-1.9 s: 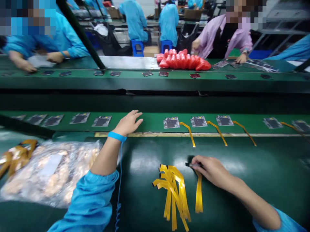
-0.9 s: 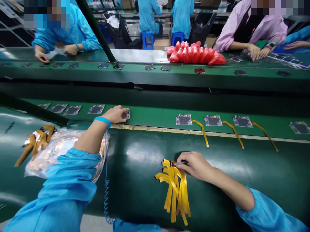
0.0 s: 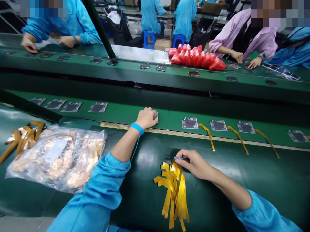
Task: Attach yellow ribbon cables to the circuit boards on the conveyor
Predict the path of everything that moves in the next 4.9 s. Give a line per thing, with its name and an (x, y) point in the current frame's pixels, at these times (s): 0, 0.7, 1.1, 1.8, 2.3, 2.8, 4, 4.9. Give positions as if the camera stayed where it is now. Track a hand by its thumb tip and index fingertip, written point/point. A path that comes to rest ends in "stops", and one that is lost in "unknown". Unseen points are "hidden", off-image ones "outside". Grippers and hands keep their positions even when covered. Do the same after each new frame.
dark circuit board: (154, 117) (159, 117) (160, 117) (162, 119) (165, 120) (167, 120) (177, 121) (181, 115)
yellow ribbon cable: (180, 174) (182, 148) (175, 130) (175, 132) (177, 134) (181, 134) (193, 136) (197, 110)
left hand: (156, 119)/(155, 117) (159, 118)/(159, 119) (158, 124)/(162, 121) (161, 126)/(165, 124) (165, 130)/(168, 126) (171, 137)/(174, 127) (183, 138)/(182, 129) (168, 120)/(167, 120)
right hand: (175, 160)/(177, 164) (172, 136)/(175, 139) (170, 119)/(170, 122) (172, 121)/(172, 123) (175, 123)/(174, 124) (177, 123)/(177, 124) (185, 124)/(184, 125) (177, 155)/(177, 155)

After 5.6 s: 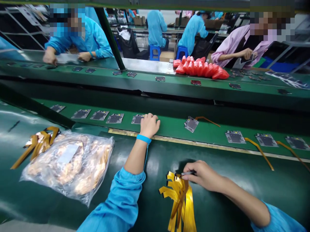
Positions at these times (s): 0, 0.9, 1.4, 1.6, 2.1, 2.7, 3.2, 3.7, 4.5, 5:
dark circuit board: (139, 119) (147, 120) (149, 121) (150, 121) (151, 122) (154, 122) (157, 122) (161, 123) (165, 124) (168, 123)
dark circuit board: (115, 118) (115, 118) (115, 118) (115, 118) (115, 118) (115, 118) (115, 118) (115, 118) (115, 118) (137, 121)
yellow ribbon cable: (186, 189) (167, 168) (170, 142) (166, 136) (165, 131) (169, 133) (172, 134) (177, 135) (181, 138) (177, 122)
left hand: (159, 120)/(158, 120) (151, 122)/(152, 120) (151, 124)/(154, 126) (152, 126)/(155, 128) (155, 126)/(157, 128) (159, 128)/(161, 128) (166, 135)/(169, 127) (172, 137)/(172, 125) (177, 137)/(177, 126) (150, 123)/(152, 120)
right hand: (182, 177)/(185, 179) (177, 167)/(176, 170) (167, 131)/(168, 135) (163, 126)/(163, 127) (164, 122)/(164, 124) (168, 123)/(168, 125) (170, 124)/(170, 125) (172, 122)/(173, 126) (177, 125)/(178, 125) (181, 129)/(181, 129)

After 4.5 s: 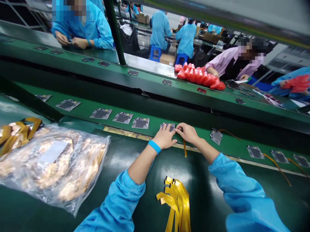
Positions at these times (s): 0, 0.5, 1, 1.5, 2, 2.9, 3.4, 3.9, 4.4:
dark circuit board: (168, 128) (171, 127) (217, 137) stops
dark circuit board: (140, 123) (145, 123) (149, 125) (154, 124) (157, 125) (164, 128) (166, 129) (170, 130) (174, 129)
yellow ribbon cable: (184, 143) (181, 127) (211, 136) stops
yellow ribbon cable: hidden hidden hidden (181, 192) (183, 189) (177, 146) (176, 143) (180, 143) (183, 144)
left hand: (176, 141)/(175, 130) (149, 125)/(151, 122) (151, 125)/(153, 123) (157, 126)/(156, 125) (159, 126)/(159, 128) (158, 130)/(162, 129) (161, 134)/(165, 132) (164, 137)/(168, 132) (171, 144)/(176, 134)
right hand: (175, 129)/(176, 129) (180, 134)/(179, 133) (178, 188)/(179, 180) (178, 185)/(177, 188) (179, 181)/(173, 178) (172, 132)/(171, 135) (172, 130)/(171, 133) (174, 131)/(174, 134) (177, 132)/(176, 134)

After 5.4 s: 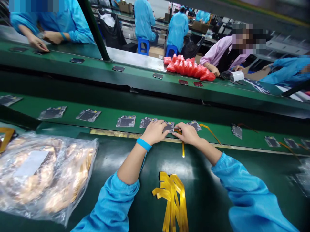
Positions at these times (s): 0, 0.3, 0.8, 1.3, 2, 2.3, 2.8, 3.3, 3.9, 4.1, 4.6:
dark circuit board: (168, 127) (169, 125) (218, 128) stops
dark circuit board: (147, 122) (152, 124) (154, 126) (158, 126) (160, 128) (163, 129) (170, 129) (174, 129) (179, 129) (182, 129) (184, 130)
yellow ribbon cable: (183, 143) (180, 122) (209, 128) stops
yellow ribbon cable: hidden hidden hidden hidden (178, 194) (186, 173) (183, 143) (186, 143) (193, 145) (196, 145) (199, 147)
left hand: (167, 130)/(166, 126) (155, 127)/(157, 122) (155, 126)/(156, 127) (163, 128)/(161, 123) (164, 130)/(165, 127) (163, 129)/(165, 126) (165, 133)/(168, 134) (168, 136)/(171, 134) (179, 143)/(178, 133) (180, 142)/(179, 134) (180, 144)/(181, 135)
right hand: (173, 133)/(174, 129) (182, 125)/(179, 124) (171, 176)/(170, 173) (164, 183)/(164, 174) (166, 188)/(163, 182) (170, 154)/(171, 156) (174, 129)/(173, 131) (177, 130)/(176, 131) (179, 131)/(178, 131) (181, 127)/(180, 131) (184, 131)/(184, 133)

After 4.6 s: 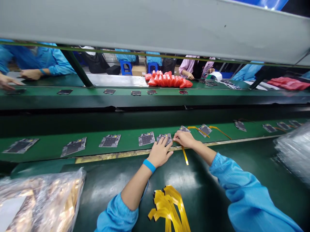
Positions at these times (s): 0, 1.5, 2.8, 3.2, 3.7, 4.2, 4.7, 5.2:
dark circuit board: (164, 139) (188, 130) stops
dark circuit board: (146, 139) (144, 141) (152, 140) (154, 140) (157, 140) (161, 140) (166, 139) (171, 138)
yellow ribbon cable: (184, 151) (194, 119) stops
yellow ribbon cable: hidden (180, 202) (167, 152) (170, 152) (173, 151) (177, 152) (176, 151) (179, 152)
left hand: (172, 152)/(172, 143) (147, 140)/(147, 141) (153, 142)/(155, 142) (155, 143)/(157, 143) (157, 144)/(160, 143) (160, 146)/(163, 142) (165, 148)/(167, 142) (167, 148)/(170, 141)
right hand: (174, 139)/(175, 140) (168, 190)/(168, 192) (162, 139)/(162, 141) (164, 139)/(164, 141) (168, 139)/(168, 141) (170, 139)/(169, 141) (170, 139)/(170, 141) (174, 138)/(174, 141)

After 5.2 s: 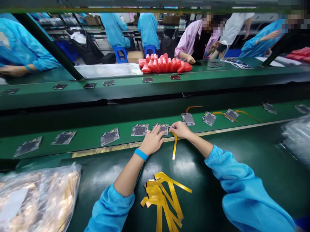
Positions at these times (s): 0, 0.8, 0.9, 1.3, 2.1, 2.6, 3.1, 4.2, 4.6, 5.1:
dark circuit board: (162, 130) (170, 129) (171, 129) (173, 129) (177, 128) (179, 128) (180, 128) (186, 118) stops
dark circuit board: (140, 130) (140, 130) (140, 130) (140, 130) (140, 130) (140, 130) (161, 124) (160, 126) (162, 127) (164, 128)
yellow ribbon cable: (175, 142) (183, 141) (183, 141) (187, 142) (193, 141) (196, 140) (200, 142) (188, 104) stops
yellow ribbon cable: hidden hidden hidden hidden hidden hidden hidden hidden (165, 183) (178, 183)
left hand: (162, 138)/(165, 132) (167, 138)/(169, 131) (167, 138)/(169, 131) (171, 138)/(172, 131) (183, 139)/(181, 130) (185, 138)/(185, 132) (167, 132)/(169, 125) (162, 134)/(165, 127) (164, 134)/(167, 127) (165, 134)/(169, 128)
right hand: (170, 129)/(170, 131) (174, 128)/(174, 131) (175, 128)/(174, 131) (176, 129)/(176, 130) (180, 125)/(181, 128) (185, 128)/(187, 128) (186, 129)/(183, 124) (161, 177)/(160, 179) (162, 175)/(161, 177) (167, 172)/(159, 162)

